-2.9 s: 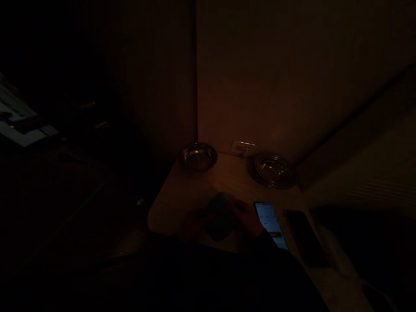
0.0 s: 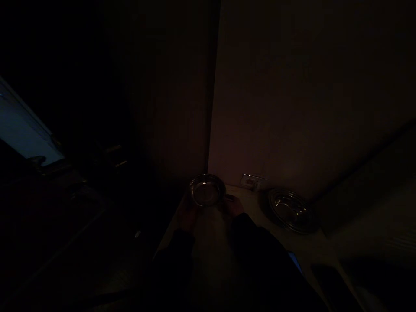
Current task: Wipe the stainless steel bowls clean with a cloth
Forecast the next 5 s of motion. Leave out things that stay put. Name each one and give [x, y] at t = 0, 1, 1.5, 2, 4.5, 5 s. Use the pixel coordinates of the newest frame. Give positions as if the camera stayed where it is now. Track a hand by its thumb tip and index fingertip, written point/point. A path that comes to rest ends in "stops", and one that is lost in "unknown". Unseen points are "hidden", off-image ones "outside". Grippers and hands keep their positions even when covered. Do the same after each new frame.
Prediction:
stainless steel bowl: [207, 191] [212, 268] [212, 285] [215, 280] stops
right hand: [219, 195]/[219, 194] [243, 282]/[240, 268] [252, 293]/[245, 276] [252, 291]/[243, 276] [255, 291]/[246, 279] [254, 296]/[245, 282]

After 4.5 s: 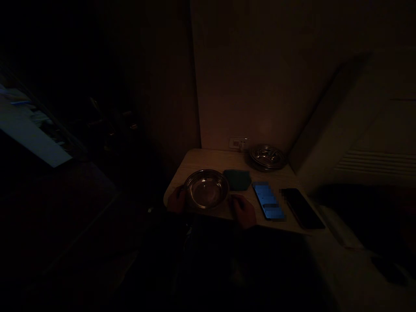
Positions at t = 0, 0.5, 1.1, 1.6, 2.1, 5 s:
green cloth: [237, 179] [237, 179] [237, 179] [231, 172] [226, 169] [202, 187]
stainless steel bowl: [207, 189] [207, 189] [203, 185] [203, 186] [203, 185] [208, 179]
left hand: [183, 189]/[185, 186] [184, 189]/[184, 186] [184, 187]/[185, 187] [183, 188]/[185, 190] [183, 188]/[186, 191] [198, 185]/[198, 181]
right hand: [234, 199]/[230, 197] [233, 200]/[229, 198] [241, 189]/[245, 188] [233, 176]/[245, 167] [229, 167]/[232, 168] [196, 204]/[194, 191]

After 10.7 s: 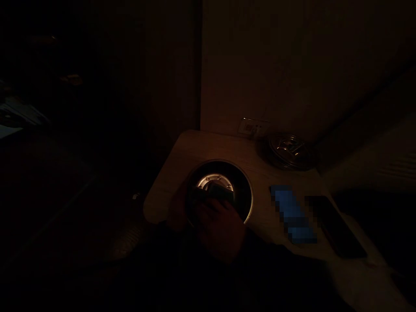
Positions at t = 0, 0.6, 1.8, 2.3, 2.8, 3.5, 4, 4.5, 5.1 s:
green cloth: [212, 197] [216, 200] [214, 193] [214, 189] [217, 182] [210, 191] [211, 192] [214, 196] [217, 194]
right hand: [198, 223]/[193, 204] [202, 226]/[196, 208] [200, 208]/[196, 196] [204, 209]/[198, 195] [204, 204]/[198, 191] [200, 210]/[194, 198] [198, 215]/[192, 200] [202, 217]/[195, 202] [208, 216]/[201, 202]

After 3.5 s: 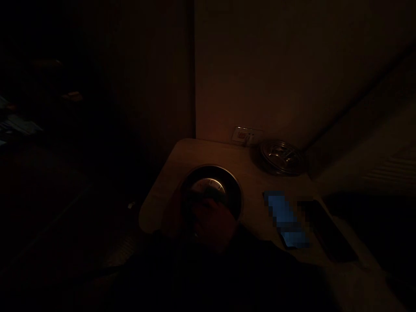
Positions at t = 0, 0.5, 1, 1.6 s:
right hand: [195, 218]/[189, 207] [194, 224]/[187, 208] [197, 225]/[190, 211] [203, 224]/[196, 210]

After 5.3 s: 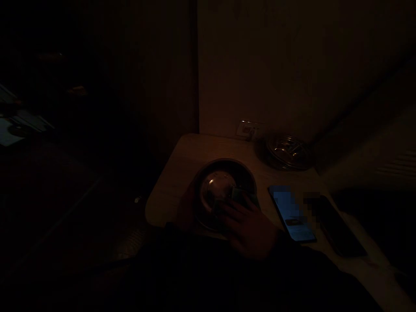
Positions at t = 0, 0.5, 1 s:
right hand: [226, 235]/[216, 218] [229, 230]/[224, 207] [233, 226]/[229, 198]

